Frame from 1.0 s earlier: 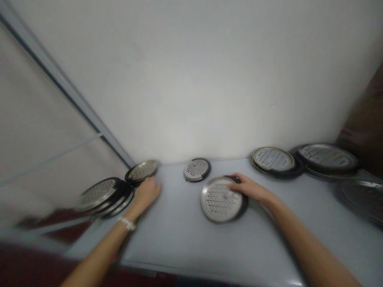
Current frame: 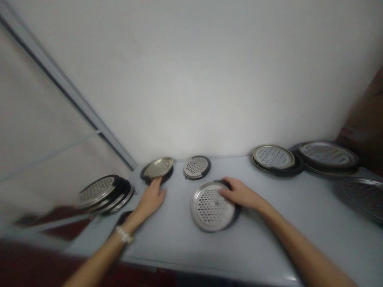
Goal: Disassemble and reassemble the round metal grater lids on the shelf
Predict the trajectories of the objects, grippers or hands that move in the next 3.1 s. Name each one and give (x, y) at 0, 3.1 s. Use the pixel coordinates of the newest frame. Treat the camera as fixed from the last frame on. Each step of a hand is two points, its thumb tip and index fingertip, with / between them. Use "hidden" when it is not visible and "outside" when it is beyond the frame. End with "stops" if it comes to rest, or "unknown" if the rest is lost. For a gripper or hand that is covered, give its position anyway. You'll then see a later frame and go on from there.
left hand: (164, 188)/(162, 177) (105, 179)/(92, 174)

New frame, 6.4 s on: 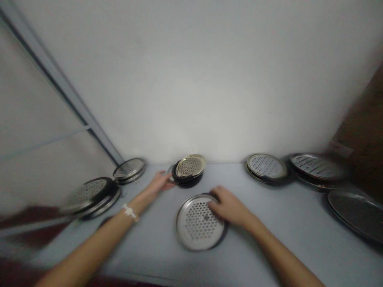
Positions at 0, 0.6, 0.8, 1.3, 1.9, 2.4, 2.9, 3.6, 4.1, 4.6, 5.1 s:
silver perforated grater lid: (200, 222) (201, 223) (204, 221) (215, 204) (219, 197) (220, 198) (222, 196) (221, 186) stops
gold grater lid set with black rim: (189, 170) (196, 168) (192, 169) (179, 172) (166, 174) stops
plain round metal tray: hidden hidden hidden hidden hidden hidden (193, 202) (205, 208) stops
left hand: (175, 174)/(170, 173) (194, 177)/(193, 166) (206, 179)/(209, 163) (176, 187)/(178, 166) (197, 190)/(202, 189) (199, 187)/(204, 190) (201, 195)/(205, 197) (206, 197)/(207, 200) (207, 203)/(210, 201) (206, 199)/(207, 201) (206, 199)/(207, 202)
right hand: (210, 203)/(209, 198) (211, 203)/(208, 199) (215, 203)/(211, 198) (226, 188)/(225, 183) (230, 185)/(230, 181) (231, 185)/(230, 182) (231, 183)/(231, 180) (231, 177)/(234, 173) (232, 175)/(236, 172) stops

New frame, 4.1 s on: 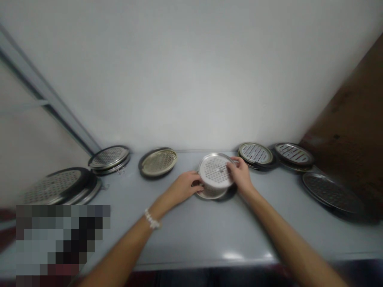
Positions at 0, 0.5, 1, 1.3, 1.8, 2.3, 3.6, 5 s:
silver perforated grater lid: (217, 171) (218, 169) (218, 170) (221, 165) (227, 160) (226, 164) (224, 160) (202, 161)
small flat perforated metal disc: (212, 191) (212, 190) (211, 190) (210, 183) (201, 164) (187, 167) stops
plain round metal tray: (212, 193) (212, 193) (212, 193) (212, 193) (212, 193) (212, 193) (189, 204) (166, 202)
left hand: (204, 189)/(206, 187) (202, 185)/(203, 187) (202, 185)/(203, 188) (202, 181)/(202, 184) (190, 169)/(191, 170) (191, 172)/(190, 172) (190, 182)/(196, 184) (196, 169)/(194, 165)
right hand: (227, 162)/(230, 159) (228, 162)/(231, 158) (228, 162)/(231, 159) (231, 159)/(235, 156) (235, 158)/(238, 157) (235, 160)/(239, 158) (231, 166)/(236, 159) (224, 163)/(224, 163)

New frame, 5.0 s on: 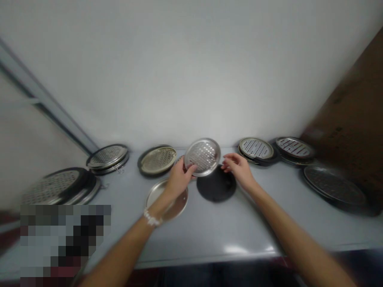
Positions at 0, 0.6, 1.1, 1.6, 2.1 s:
silver perforated grater lid: (202, 157) (207, 159) (197, 160) (211, 211) (211, 211)
round black plastic base: (216, 183) (216, 183) (224, 176) (222, 170) (218, 167)
left hand: (197, 165)/(194, 161) (195, 166)/(194, 162) (189, 161)/(184, 153) (205, 184)/(207, 186) (184, 172)/(191, 170)
right hand: (225, 159)/(224, 158) (227, 162)/(227, 160) (232, 165)/(236, 157) (234, 162)/(236, 155) (227, 169)/(224, 162)

